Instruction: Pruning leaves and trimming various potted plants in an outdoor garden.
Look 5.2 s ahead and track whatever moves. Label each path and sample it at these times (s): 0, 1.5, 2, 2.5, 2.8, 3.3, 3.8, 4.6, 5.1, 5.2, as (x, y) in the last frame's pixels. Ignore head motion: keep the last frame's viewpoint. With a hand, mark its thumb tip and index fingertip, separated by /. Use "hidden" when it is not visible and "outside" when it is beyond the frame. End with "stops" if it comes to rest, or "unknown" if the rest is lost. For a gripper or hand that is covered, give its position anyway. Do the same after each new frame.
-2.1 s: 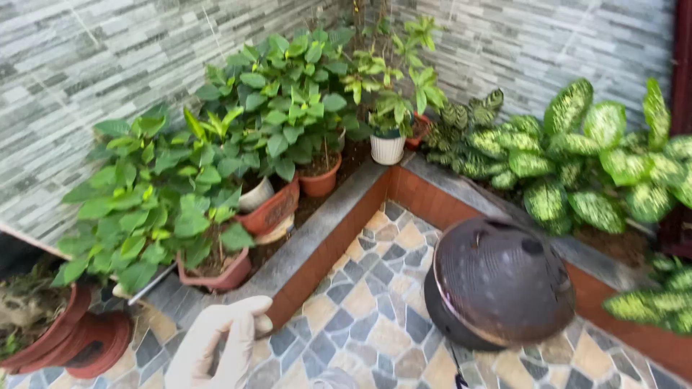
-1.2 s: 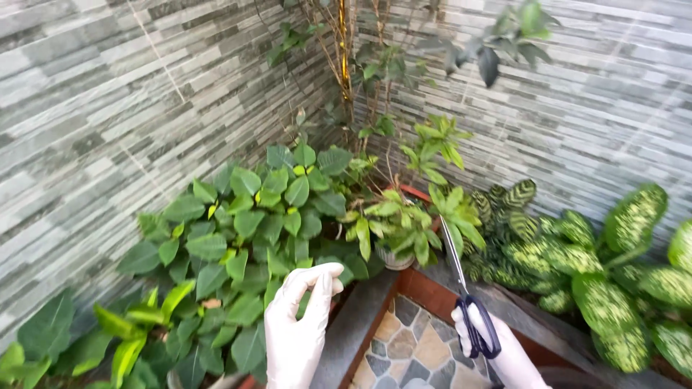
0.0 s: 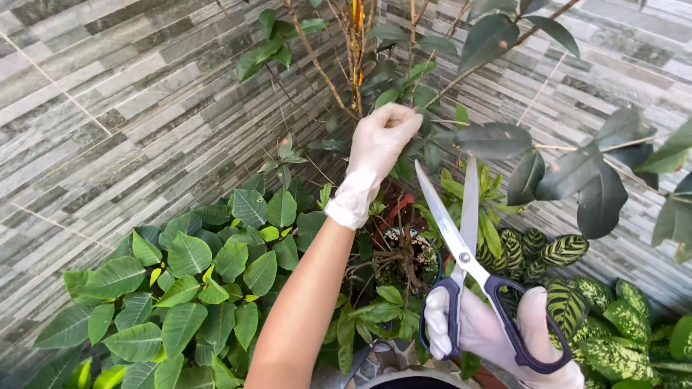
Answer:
scissors with navy handles: (466, 260) (441, 236) (441, 244) (420, 250) (368, 241) (320, 227) (306, 237) (330, 224) (400, 220) (402, 222)
left hand: (420, 121)/(417, 123) (406, 167)/(402, 164) (366, 192)/(367, 193) (251, 184)/(239, 190) (267, 164)/(257, 170) (268, 181)/(269, 180) (265, 199)/(266, 197) (253, 204)/(251, 200) (290, 188)/(266, 180) (297, 188)/(275, 179)
right hand: (536, 294)/(426, 303) (453, 254)/(427, 273) (457, 269)/(432, 280) (439, 269)/(411, 285) (389, 254)/(356, 271) (336, 236)/(310, 258) (320, 244)/(314, 260) (344, 242)/(332, 262) (398, 241)/(383, 239) (408, 253)/(387, 241)

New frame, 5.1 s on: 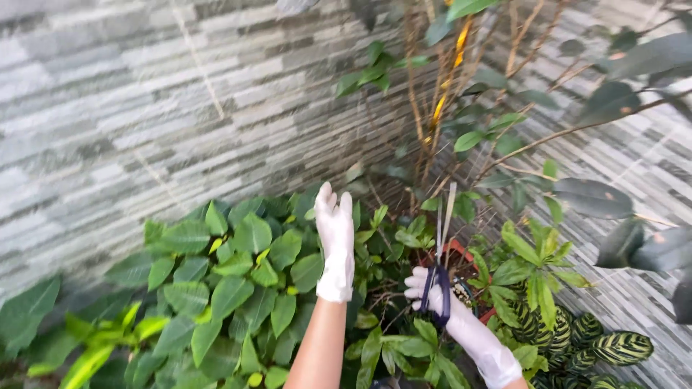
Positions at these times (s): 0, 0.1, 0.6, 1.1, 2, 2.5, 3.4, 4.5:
scissors with navy handles: (440, 257) (442, 259) (464, 273) (405, 192) (349, 88) (346, 71) (399, 131) (409, 151)
sprig of dusty gray-green leaves: (319, 5) (319, 5) (319, 5) (319, 5) (308, 14) (313, 18) outside (345, 79)
left hand: (346, 196)/(326, 184) (352, 198)/(334, 185) (367, 183)/(367, 172) (290, 10)/(291, 18) (280, 41)/(285, 50) (284, 48)/(287, 55) (343, 5)/outside (342, 66)/(337, 53)
right hand: (433, 278)/(417, 272) (441, 292)/(422, 275) (474, 301)/(440, 294) (409, 209)/(388, 227) (352, 105)/(353, 137) (352, 88)/(350, 119) (393, 169)/(393, 174) (406, 187)/(402, 190)

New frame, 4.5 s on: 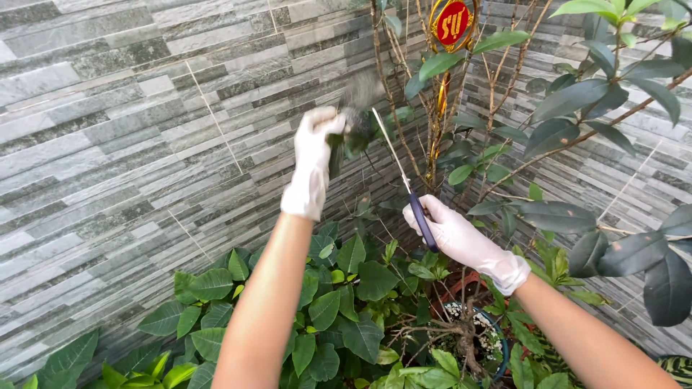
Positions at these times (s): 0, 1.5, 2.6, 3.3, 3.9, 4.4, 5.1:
scissors with navy handles: (407, 184) (404, 238) (414, 239) (430, 256) (419, 265) (410, 258) (407, 249)
sprig of dusty gray-green leaves: (346, 130) hidden hidden (327, 175) (353, 184) stops
left hand: (342, 120)/(337, 110) (354, 182)/(353, 170) (385, 191)/(383, 181) (315, 174)/(322, 163) (347, 175)/(349, 169) (346, 178)/(351, 168) (346, 181)/(365, 176)
right hand: (407, 216)/(405, 219) (423, 253)/(395, 280) (428, 253)/(418, 282) (444, 285)/(425, 302) (422, 301)/(417, 305) (419, 294)/(412, 303) (415, 283)/(410, 293)

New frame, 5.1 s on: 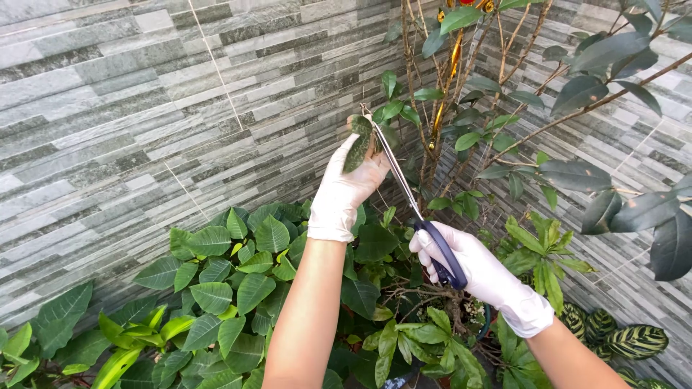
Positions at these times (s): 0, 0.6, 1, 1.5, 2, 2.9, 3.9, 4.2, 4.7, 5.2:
scissors with navy handles: (415, 209) (427, 196) (433, 189) (417, 203) (410, 202) (420, 209) (436, 209) (453, 219) (484, 205) outside
sprig of dusty gray-green leaves: (360, 138) (375, 124) (360, 120) (353, 126) (344, 127) (343, 137) hidden hidden hidden hidden
left hand: (354, 140)/(373, 136) (381, 122)/(380, 107) (375, 115)/(373, 100) (369, 119)/(366, 102) (364, 121)/(357, 101) (334, 119)/(351, 102) (334, 125)/(335, 104) (348, 148)/(361, 136) (355, 163)/(359, 152) outside
right hand: (422, 240)/(415, 251) (438, 221)/(427, 243) (445, 218)/(425, 233) (450, 216)/(416, 252) (444, 209)/(416, 248) (452, 223)/(409, 249) (447, 232)/(422, 250) (461, 239)/(437, 255) (474, 236)/(456, 238) (628, 71)/(634, 102)

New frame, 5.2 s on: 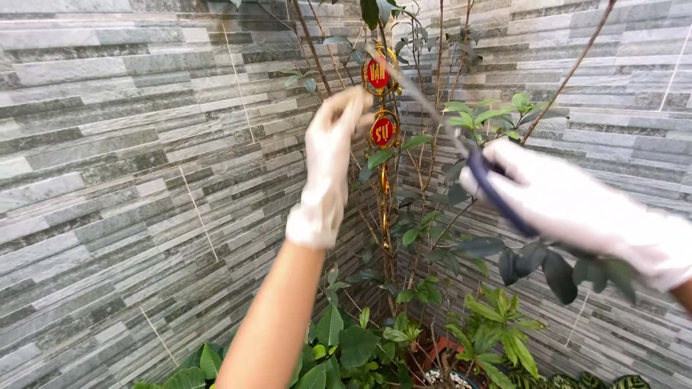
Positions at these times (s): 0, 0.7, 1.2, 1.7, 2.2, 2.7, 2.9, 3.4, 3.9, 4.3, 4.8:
scissors with navy handles: (454, 138) (397, 9) (415, 12) (471, 282) (459, 379) outside outside outside (425, 336) (367, 299) (356, 303)
left hand: (357, 100)/(358, 91) (378, 21)/(373, 17) (362, 35)/(360, 29) (333, 197)/(336, 184) (316, 341)/(317, 329) (377, 355)/(379, 342) (383, 354)/(386, 343) (437, 358)/(438, 349) (376, 385)/(379, 374) outside outside
right hand: (465, 177)/(480, 191) (394, 23)/(424, 62) (407, 22)/(421, 70) (498, 290)/(497, 328) outside outside outside outside (436, 355)/(436, 369) (373, 305)/(390, 312) (361, 307)/(392, 313)

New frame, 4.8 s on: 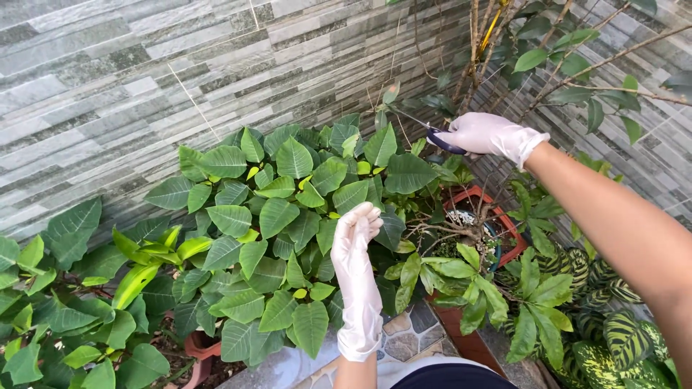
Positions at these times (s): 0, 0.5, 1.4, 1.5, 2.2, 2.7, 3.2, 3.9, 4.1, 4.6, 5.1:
scissors with navy handles: (425, 128) (416, 126) (522, 186) (528, 177) outside outside outside outside outside outside (530, 80)
left hand: (362, 219)/(369, 207) (373, 222)/(379, 210) (442, 232)/(448, 226) (447, 241)/(454, 235) (404, 229)/(412, 222) (413, 140)/(423, 130) outside outside outside outside (393, 99)/(381, 46)
right hand: (431, 134)/(464, 151) (423, 137)/(444, 146) (533, 208)/(499, 221) (535, 198)/(501, 207) outside outside outside outside outside outside (540, 105)/(512, 131)

